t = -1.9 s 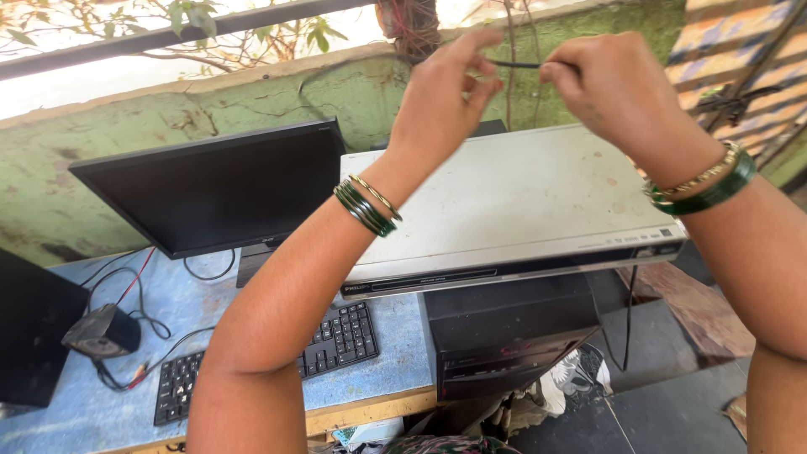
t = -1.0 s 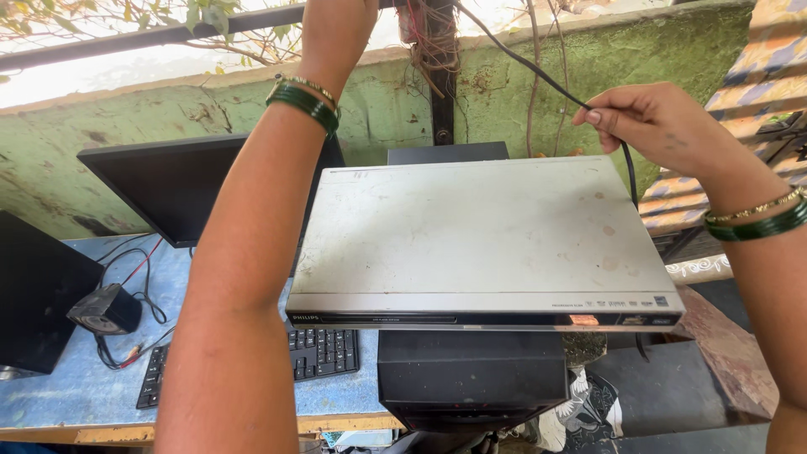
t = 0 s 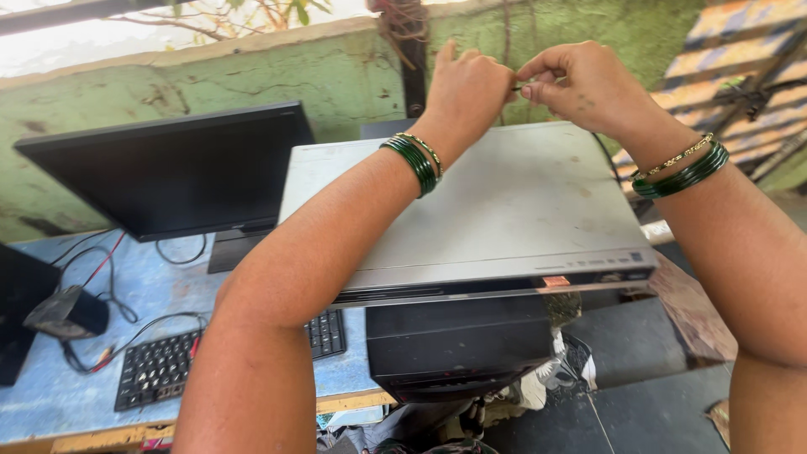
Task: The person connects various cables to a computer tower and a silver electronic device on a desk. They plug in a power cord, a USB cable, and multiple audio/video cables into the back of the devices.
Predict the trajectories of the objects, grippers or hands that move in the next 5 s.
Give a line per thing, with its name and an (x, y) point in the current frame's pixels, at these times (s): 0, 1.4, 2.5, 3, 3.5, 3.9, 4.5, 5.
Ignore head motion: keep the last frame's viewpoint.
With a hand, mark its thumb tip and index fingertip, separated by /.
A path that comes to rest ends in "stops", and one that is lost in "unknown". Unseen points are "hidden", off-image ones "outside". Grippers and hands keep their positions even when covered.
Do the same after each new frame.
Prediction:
black power cord: (518, 87) (506, 53) (470, 54) (449, 9) (422, 48) (377, 50) (392, 56) hidden
left hand: (510, 96)/(499, 93) (400, 25)/(402, 30) (376, 52)/(376, 54) (408, 49)/(414, 21) (307, 12)/(294, 5) (368, 59)/(376, 32) (354, 64)/(359, 68) (366, 97)/(371, 89)
right hand: (527, 92)/(526, 79) (573, 91)/(561, 99) (528, 100)/(531, 100) (465, 17)/(479, 15) (460, 56)/(476, 52) (386, 53)/(402, 49) (419, 68)/(431, 71) (401, 120)/(413, 98)

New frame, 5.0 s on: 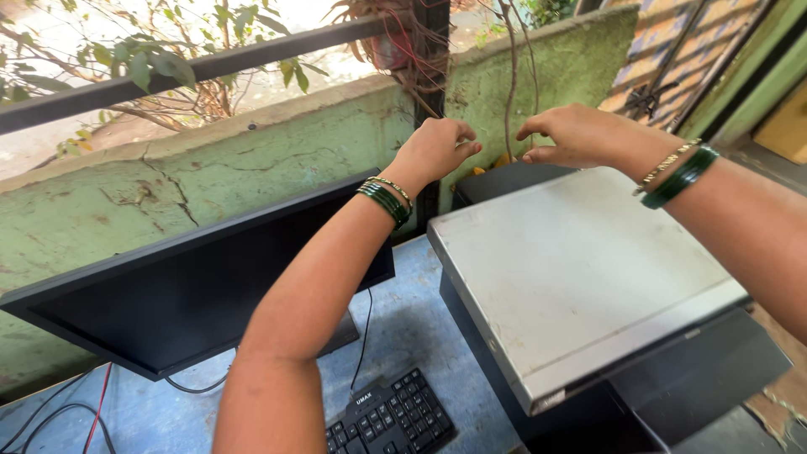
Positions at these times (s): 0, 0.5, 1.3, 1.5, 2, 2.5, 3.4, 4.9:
silver DVD player: (583, 271) (596, 254) (609, 256) (614, 273) (624, 274) (626, 286) (625, 290) (640, 305)
left hand: (479, 147)/(471, 139) (516, 220)/(494, 183) (518, 239)/(488, 207) (528, 271)/(488, 237) (545, 289)/(497, 252) (575, 336)/(538, 297) (497, 299)/(502, 277) (575, 316)/(568, 278)
right hand: (527, 163)/(522, 139) (572, 234)/(568, 198) (605, 271)/(590, 230) (625, 293)/(607, 254) (650, 267)/(641, 239) (660, 256)/(653, 234) (583, 421)/(604, 389) outside

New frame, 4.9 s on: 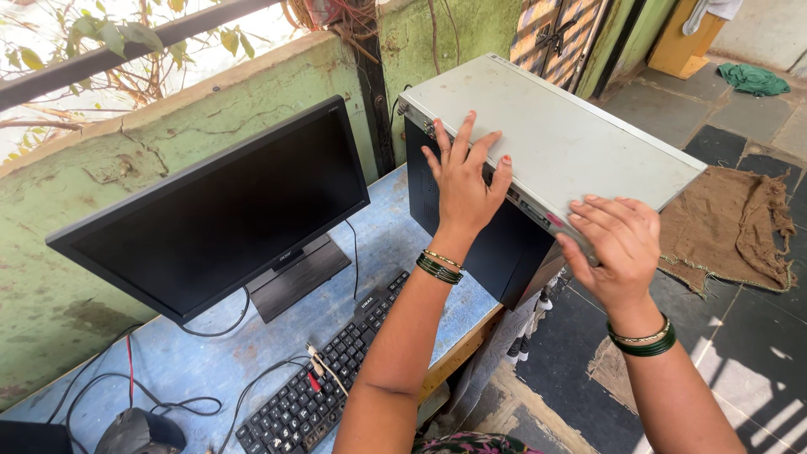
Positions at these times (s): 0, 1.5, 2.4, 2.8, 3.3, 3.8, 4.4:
silver DVD player: (549, 136) (395, 112) stops
cream USB cable: (330, 372) (330, 372) (330, 372) (329, 401) (335, 397) (284, 401) outside
left hand: (507, 160)/(499, 136) (439, 260)/(411, 227) (299, 374)/(277, 359) (304, 379)/(291, 358) (308, 378)/(290, 357) (289, 376)/(288, 360) (223, 423)/(225, 409)
right hand: (559, 229)/(574, 221) (508, 252)/(548, 226) (310, 366)/(313, 345) (308, 355)/(311, 349) (309, 348)/(314, 344) (293, 361)/(294, 359) (232, 417)/(204, 402)

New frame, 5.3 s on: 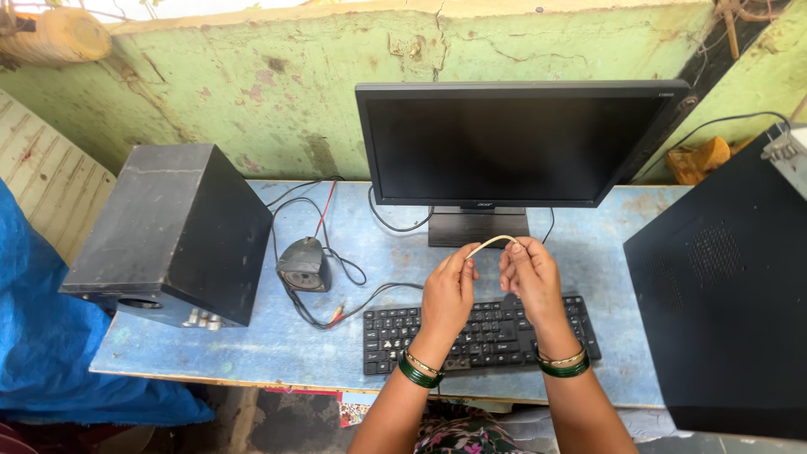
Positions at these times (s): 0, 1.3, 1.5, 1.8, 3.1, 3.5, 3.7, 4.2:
cream USB cable: (497, 240) (451, 254) (433, 264) (438, 270) (425, 276) (443, 241) (464, 247) (400, 257)
left hand: (470, 261)/(477, 243) (439, 288)/(437, 289) (430, 282)/(424, 277) (444, 264)/(439, 254) (443, 240)/(415, 257) (420, 251)/(425, 284) (428, 274)/(429, 304) (401, 260)/(388, 280)
right hand: (514, 246)/(504, 250) (453, 263)/(446, 255) (440, 276)/(434, 274) (460, 270)/(442, 280) (442, 278)/(430, 285) (479, 249)/(462, 244) (477, 249)/(474, 231) (411, 272)/(408, 267)

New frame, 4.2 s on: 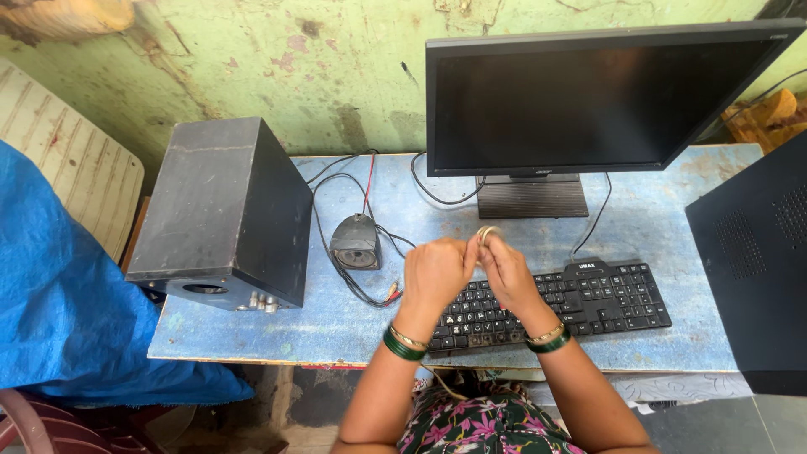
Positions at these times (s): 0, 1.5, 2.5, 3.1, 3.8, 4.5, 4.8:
cream USB cable: (485, 236) (508, 251) (538, 226) (518, 242) (513, 249) (510, 254) (512, 257)
left hand: (479, 239)/(463, 260) (481, 198)/(467, 223) (506, 257)/(502, 251) (504, 243)/(495, 223) (516, 248)/(520, 238) (512, 242)/(510, 235) (512, 250)/(513, 239)
right hand: (483, 251)/(476, 246) (538, 242)/(510, 261) (516, 238)/(519, 225) (519, 251)/(507, 256) (526, 251)/(502, 248) (516, 249)/(507, 240) (517, 250)/(509, 245)

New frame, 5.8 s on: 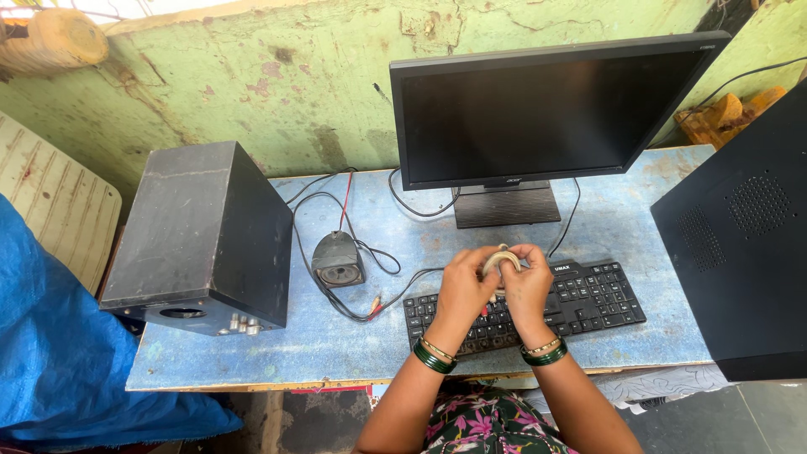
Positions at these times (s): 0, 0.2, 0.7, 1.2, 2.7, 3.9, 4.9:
cream USB cable: (502, 264) (500, 262) (487, 266) (485, 259) (431, 291) (418, 338) (389, 444)
left hand: (495, 271)/(497, 247) (489, 265)/(487, 247) (462, 244)/(465, 239) (474, 274)/(484, 269) (422, 282)/(435, 293) (424, 345)/(423, 327) outside/(379, 441)
right hand: (503, 259)/(509, 253) (501, 254)/(505, 248) (492, 264)/(492, 248) (488, 256)/(492, 242) (432, 284)/(437, 270) (439, 318)/(432, 305) (413, 449)/(416, 418)

